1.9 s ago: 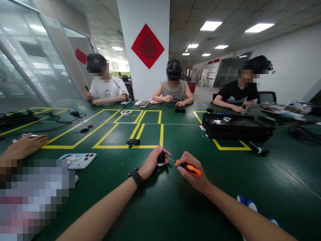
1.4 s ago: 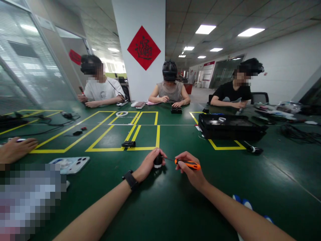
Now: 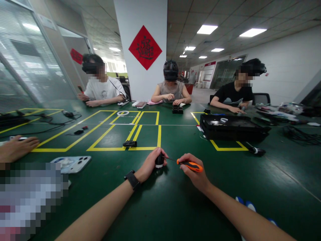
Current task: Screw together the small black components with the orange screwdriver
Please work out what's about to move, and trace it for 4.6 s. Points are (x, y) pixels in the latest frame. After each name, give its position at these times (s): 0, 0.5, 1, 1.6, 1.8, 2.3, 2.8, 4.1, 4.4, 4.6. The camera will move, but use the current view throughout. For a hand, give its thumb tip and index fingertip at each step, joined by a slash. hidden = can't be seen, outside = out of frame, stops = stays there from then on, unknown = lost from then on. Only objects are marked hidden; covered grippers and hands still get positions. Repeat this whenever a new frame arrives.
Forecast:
left hand: (160, 148)/(166, 155) (159, 148)/(166, 155) (160, 148)/(166, 155) (160, 149)/(166, 155) (160, 149)/(166, 155) (160, 149)/(166, 155) (160, 148)/(166, 155) (167, 160)/(166, 154) stops

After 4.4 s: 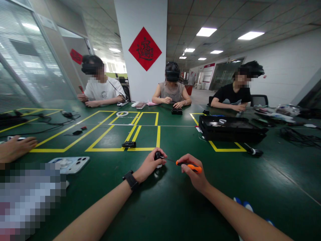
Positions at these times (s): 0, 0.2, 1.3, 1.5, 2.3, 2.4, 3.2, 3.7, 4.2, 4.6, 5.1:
orange and black screwdriver: (183, 165) (184, 165) (180, 159) stops
left hand: (165, 161)/(165, 154) (165, 161)/(165, 155) (162, 153)/(162, 153) (162, 153)/(161, 153) (165, 158)/(165, 154) stops
right hand: (183, 165)/(180, 164) (184, 165)/(180, 164) (183, 157)/(178, 158) (179, 161)/(177, 155) (182, 158)/(177, 159) (181, 160)/(177, 160) stops

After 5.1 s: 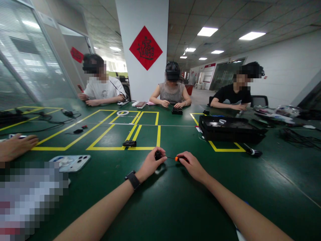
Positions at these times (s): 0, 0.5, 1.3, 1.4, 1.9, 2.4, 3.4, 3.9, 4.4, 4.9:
left hand: (166, 157)/(165, 153) (166, 158)/(165, 153) (158, 148)/(165, 153) (158, 148)/(165, 153) (158, 147)/(165, 153) (158, 148)/(164, 153) (164, 158)/(164, 153) (163, 154)/(164, 152) (162, 154)/(162, 153) (166, 156)/(164, 154)

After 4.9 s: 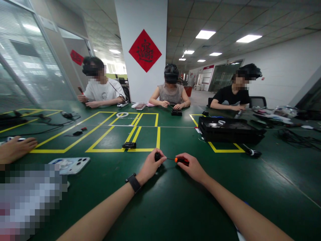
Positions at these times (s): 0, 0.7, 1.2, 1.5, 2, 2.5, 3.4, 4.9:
left hand: (165, 157)/(163, 156) (165, 160)/(165, 156) (164, 161)/(166, 150) (164, 160)/(159, 141) (163, 160)/(165, 146) (163, 160)/(165, 150) (162, 160)/(164, 149) (163, 160)/(164, 153)

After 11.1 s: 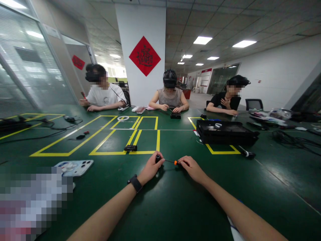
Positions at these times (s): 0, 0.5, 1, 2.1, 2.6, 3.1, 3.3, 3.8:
right hand: (181, 161)/(178, 163) (182, 162)/(177, 163) (181, 162)/(176, 162) (184, 161)/(181, 164) (179, 173)/(177, 172) (178, 175)/(175, 171) (179, 172)/(177, 170) (180, 172)/(176, 169)

